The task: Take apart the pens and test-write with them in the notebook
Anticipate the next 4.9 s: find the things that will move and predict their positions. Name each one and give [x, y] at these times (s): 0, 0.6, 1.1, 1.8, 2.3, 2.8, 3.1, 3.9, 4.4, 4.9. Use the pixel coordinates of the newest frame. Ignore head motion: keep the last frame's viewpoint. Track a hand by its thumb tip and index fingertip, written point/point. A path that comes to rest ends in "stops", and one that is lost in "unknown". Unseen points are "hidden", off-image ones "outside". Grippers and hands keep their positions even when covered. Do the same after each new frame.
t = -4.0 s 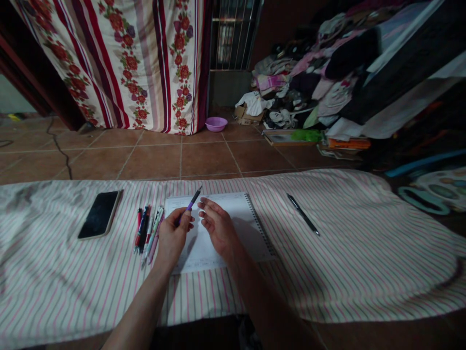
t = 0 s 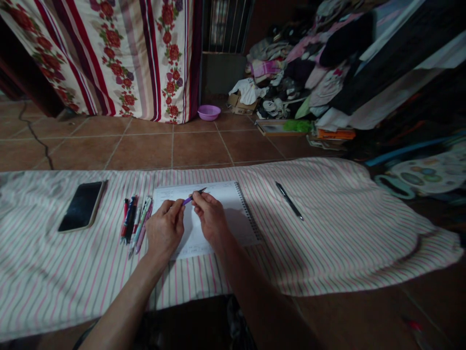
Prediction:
right hand: [194, 192]/[193, 195] [202, 189]/[202, 191] [199, 189]/[200, 192] [197, 192]/[196, 194] [196, 192]/[195, 194] [199, 191]/[200, 192] [204, 188]/[205, 190] [200, 190]/[203, 193] [195, 193]/[194, 194] [195, 192]/[194, 194]

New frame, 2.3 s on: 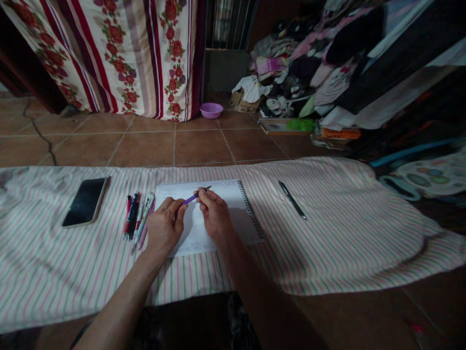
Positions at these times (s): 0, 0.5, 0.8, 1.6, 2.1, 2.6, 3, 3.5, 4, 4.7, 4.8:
left hand: [185, 205]/[185, 203] [186, 204]/[183, 194] [185, 204]/[183, 194] [179, 202]/[179, 200] [188, 206]/[188, 196] [190, 205]/[191, 198] [190, 207]/[191, 200] [189, 206]/[190, 201] [189, 208]/[191, 203] [186, 207]/[189, 206] [186, 207]/[188, 206]
right hand: [199, 190]/[198, 191] [201, 189]/[203, 189] [207, 186]/[208, 188] [203, 187]/[206, 191] [197, 190]/[197, 192] [198, 190]/[197, 192] [200, 192]/[197, 194] [199, 192]/[194, 194] stops

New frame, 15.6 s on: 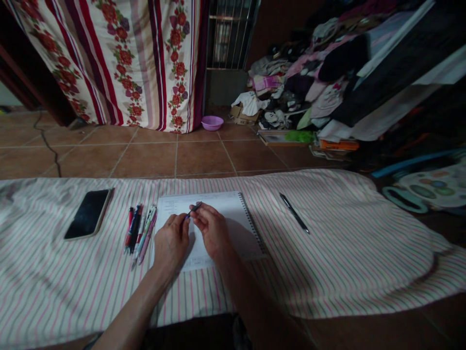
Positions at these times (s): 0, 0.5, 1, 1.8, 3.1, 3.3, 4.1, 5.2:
small metal pen tip cone: hidden hidden hidden [202, 205] [212, 203] [217, 199] [230, 208] [225, 209]
right hand: [198, 208]/[198, 204] [200, 203]/[197, 206] [200, 203]/[200, 204] [204, 201]/[203, 203] [214, 203]/[214, 202] [220, 201]/[219, 200] [230, 209]/[228, 209] [221, 212]/[222, 206]

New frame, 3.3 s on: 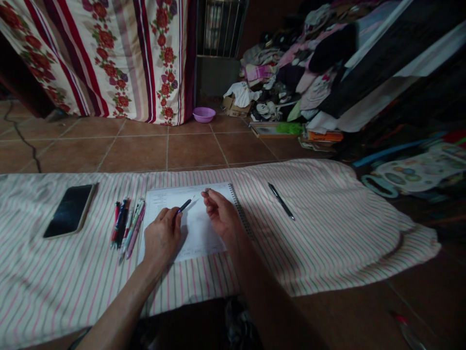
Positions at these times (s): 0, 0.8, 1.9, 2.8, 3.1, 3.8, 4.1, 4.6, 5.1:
purple pen with black grip: [181, 208] [183, 210] [183, 211] [182, 210] [182, 210] [179, 213] [180, 214] [175, 213] [166, 213]
small metal pen tip cone: [206, 191] [219, 199] [214, 200] stops
right hand: [209, 192]/[208, 191] [220, 200]/[218, 200] [211, 203]/[212, 197] [225, 196]/[219, 192] [219, 195]/[215, 192] [184, 213]/[183, 213] [182, 211]/[183, 213] [187, 205]/[190, 209] [181, 203]/[182, 212]

